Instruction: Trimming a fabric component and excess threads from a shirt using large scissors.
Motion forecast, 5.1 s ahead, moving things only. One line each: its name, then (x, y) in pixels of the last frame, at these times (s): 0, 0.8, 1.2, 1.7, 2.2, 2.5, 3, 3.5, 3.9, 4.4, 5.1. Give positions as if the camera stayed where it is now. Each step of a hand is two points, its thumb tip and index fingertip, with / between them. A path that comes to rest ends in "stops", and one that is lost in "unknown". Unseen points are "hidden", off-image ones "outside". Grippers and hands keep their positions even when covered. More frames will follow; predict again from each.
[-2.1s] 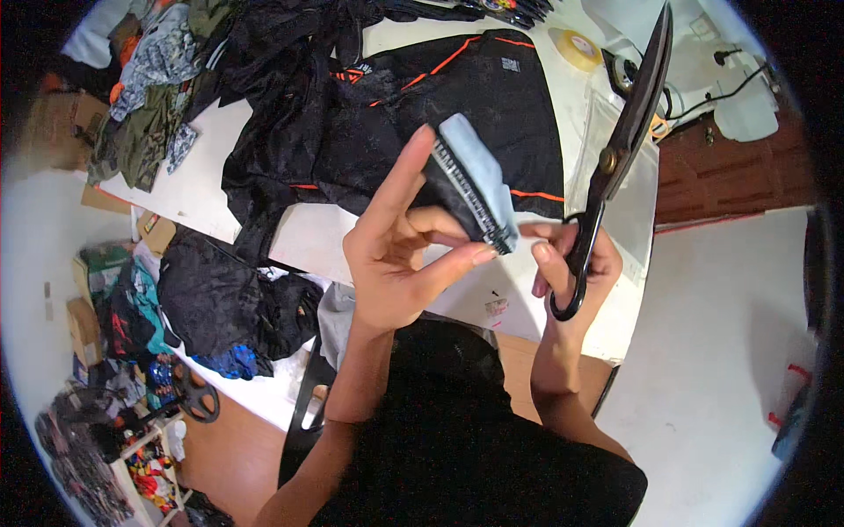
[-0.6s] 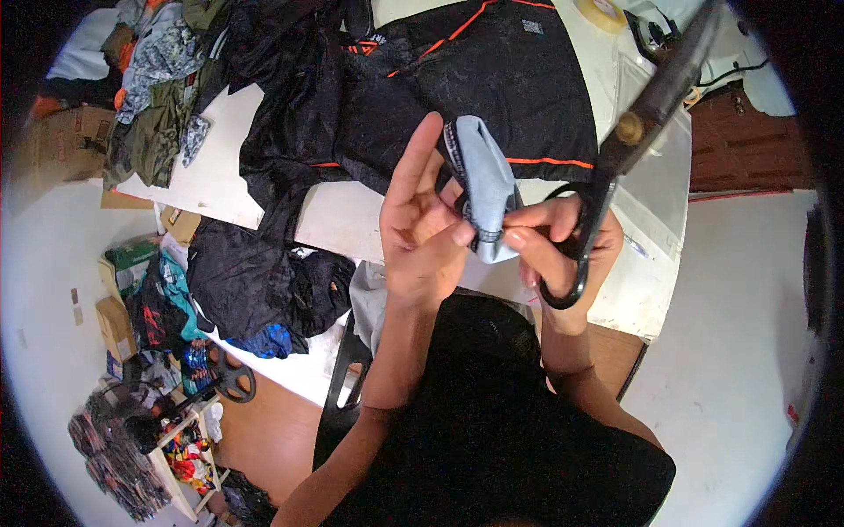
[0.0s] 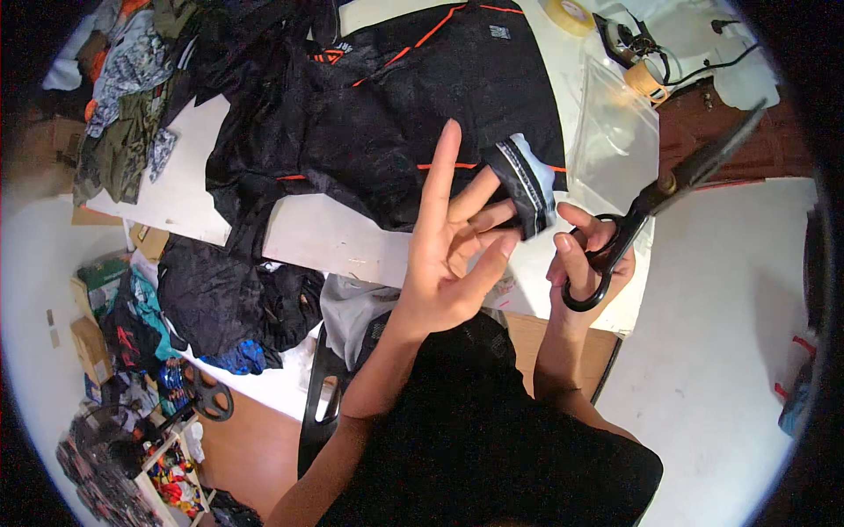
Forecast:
large black-handled scissors: (655, 194) (661, 208) (661, 196) (671, 188) (655, 165) (645, 162) (607, 141) (549, 255) (559, 243) (604, 274) (604, 274)
black shirt with orange stripes: (402, 105) (434, 95) (434, 98) (435, 105) (421, 99) (418, 96) (424, 91) (426, 112) (415, 113) (416, 125) (373, 118)
left hand: (520, 242)/(434, 130) (536, 252)/(439, 130) (516, 235)/(452, 123) (517, 246)/(435, 131) (409, 217)/(410, 125) (392, 214)/(405, 126) (385, 205)/(393, 124) (269, 163)/(228, 117) (244, 162)/(202, 111) (288, 162)/(241, 99) (300, 203)/(285, 152)
right hand: (555, 234)/(590, 243) (571, 250)/(597, 262) (565, 238)/(595, 246) (580, 223)/(605, 234) (541, 219)/(582, 224) (529, 215)/(570, 224) (539, 187)/(557, 208) (553, 297)/(564, 291) (576, 287)/(582, 266) (409, 265)/(439, 205) (364, 232)/(355, 198)

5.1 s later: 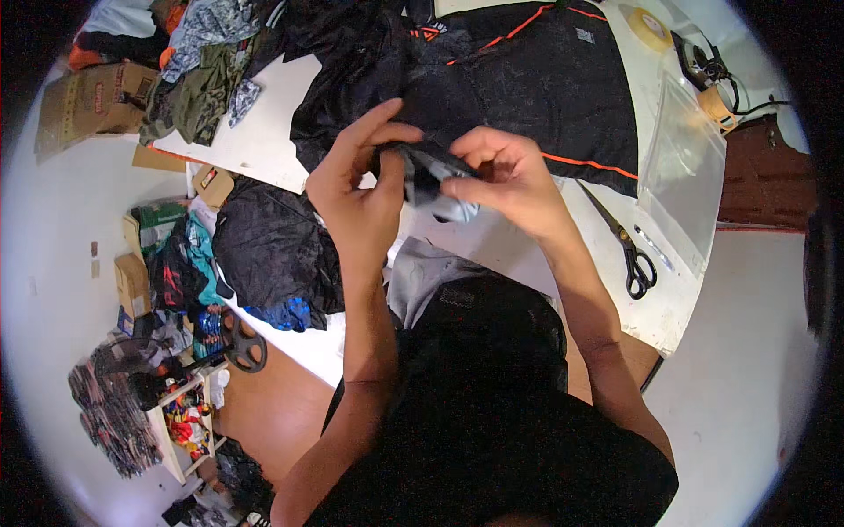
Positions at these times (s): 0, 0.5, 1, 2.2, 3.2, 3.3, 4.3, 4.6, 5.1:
black shirt with orange stripes: (468, 92) (464, 84) (470, 78) (496, 78) (462, 108) (469, 107) (455, 118) (465, 126) (451, 104)
left hand: (396, 154)/(392, 103) (375, 203)/(388, 183) outside (448, 172)/(451, 120) (327, 58)/(310, 62) (320, 59)/(302, 67) (316, 26)/(312, 23) (312, 39)/(309, 43) (268, 67)/(263, 65)
right hand: (451, 193)/(447, 160) (470, 235)/(464, 203) (553, 234)/(555, 202) (628, 258)/(637, 245) (530, 156)/(550, 123) (535, 158)/(555, 126) (510, 95)/(522, 72) (469, 50)/(490, 29) (480, 47)/(499, 26)

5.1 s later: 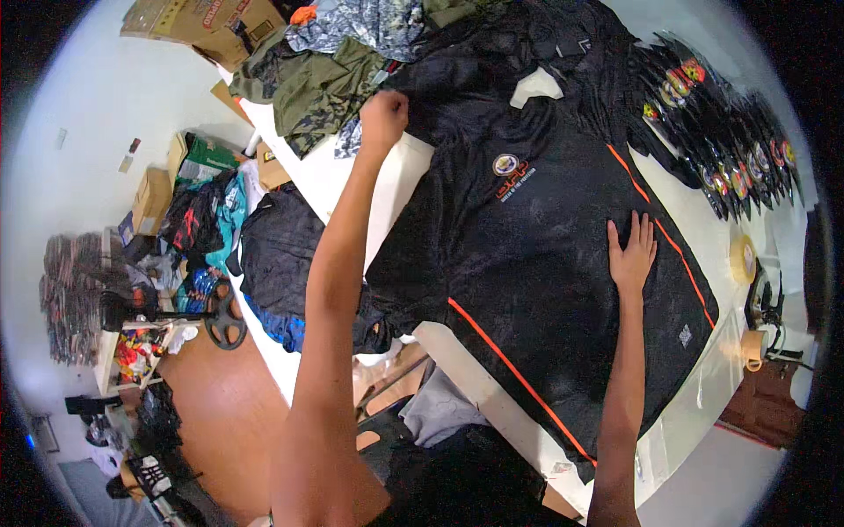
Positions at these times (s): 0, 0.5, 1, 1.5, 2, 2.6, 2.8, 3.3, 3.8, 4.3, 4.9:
large black-handled scissors: (624, 485) (624, 485) (624, 485) (622, 483) (646, 457) (505, 210) (504, 216) (511, 211) (500, 219) (505, 219) (507, 214)
left hand: (411, 110)/(407, 102) (430, 156)/(428, 153) (516, 246)/(515, 240) (547, 289)/(547, 284) (484, 206)/(479, 202) (442, 154)/(436, 148) (440, 153)/(437, 142) (440, 153)/(437, 148) (414, 144)/(421, 144) (436, 152)/(426, 152) (425, 146)/(428, 145)
right hand: (613, 226)/(639, 212) (612, 227)/(637, 214) (631, 385)/(639, 381) (608, 507)/(621, 498) (625, 471)/(631, 471) (503, 259)/(517, 258) (503, 264)/(516, 262) (507, 263)/(519, 260) (504, 264)/(517, 262) (508, 260)/(520, 260) (510, 257)/(522, 259)

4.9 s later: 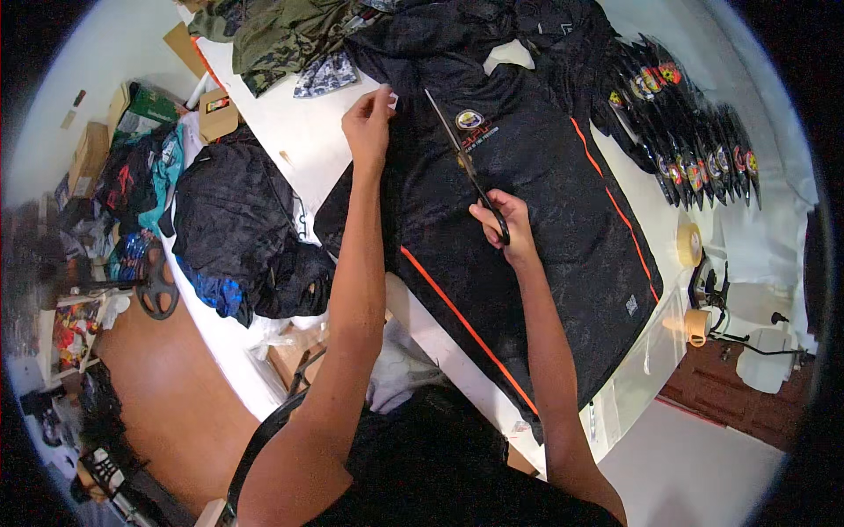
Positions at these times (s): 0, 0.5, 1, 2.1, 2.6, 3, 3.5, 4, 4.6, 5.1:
large black-handled scissors: (468, 166) (461, 168) (463, 168) (457, 168) (464, 166) (507, 159) (512, 159) (516, 157) (520, 157) (527, 159)
left hand: (389, 91)/(391, 92) (388, 96)/(388, 99) (399, 109)/(393, 108) (395, 104)/(399, 105) (397, 108)/(400, 108) (438, 172)/(442, 170) (409, 106)/(399, 90) (364, 95)/(364, 94) (465, 89)/(470, 79) (461, 82)/(447, 60)
right hand: (470, 208)/(481, 212) (467, 209)/(479, 213) (467, 210)/(479, 214) (465, 208)/(474, 212) (470, 204)/(478, 214) (508, 193)/(507, 215) (512, 192)/(508, 215) (517, 191)/(507, 213) (520, 190)/(510, 211) (529, 194)/(516, 212)

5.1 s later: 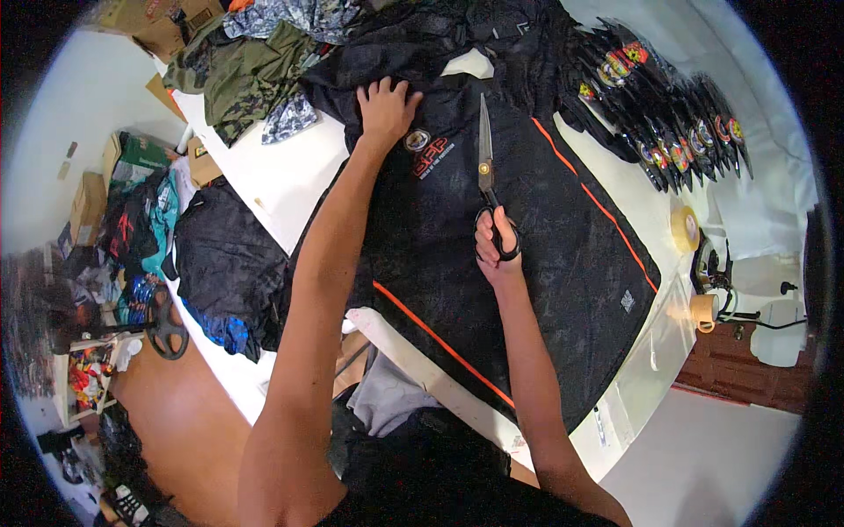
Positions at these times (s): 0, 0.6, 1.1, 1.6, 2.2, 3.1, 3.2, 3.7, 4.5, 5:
large black-handled scissors: (485, 174) (490, 175) (489, 175) (483, 174) (463, 157) (434, 148) (433, 149) (431, 145) (466, 144) (458, 146)
left hand: (422, 102)/(406, 82) (440, 89)/(430, 75) (418, 90)/(424, 76) (416, 75)/(414, 68) (407, 79)/(410, 85) (405, 79)/(411, 85) (404, 78)/(410, 84) (402, 78)/(408, 83) (411, 80)/(405, 71) (411, 81)/(415, 79)
right hand: (500, 207)/(488, 227) (505, 209)/(491, 226) (502, 208)/(492, 228) (498, 208)/(489, 226) (476, 189)/(476, 215) (449, 172)/(456, 199) (448, 173)/(456, 200) (444, 171)/(455, 197) (477, 173)/(479, 199) (467, 176)/(475, 203)

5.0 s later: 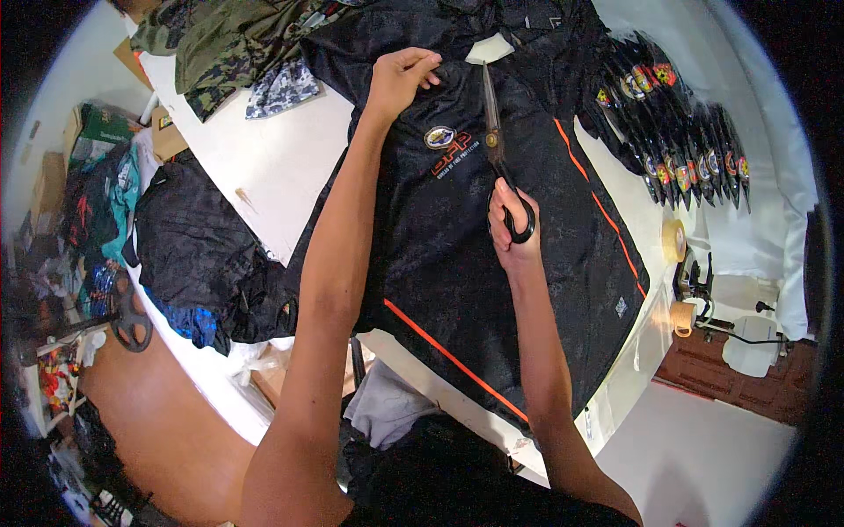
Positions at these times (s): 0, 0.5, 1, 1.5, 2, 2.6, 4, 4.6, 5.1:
left hand: (439, 61)/(442, 59) (449, 73)/(451, 65) (448, 70)/(451, 65) (444, 63)/(448, 66) (450, 79)/(452, 62) (451, 73)/(454, 66) stops

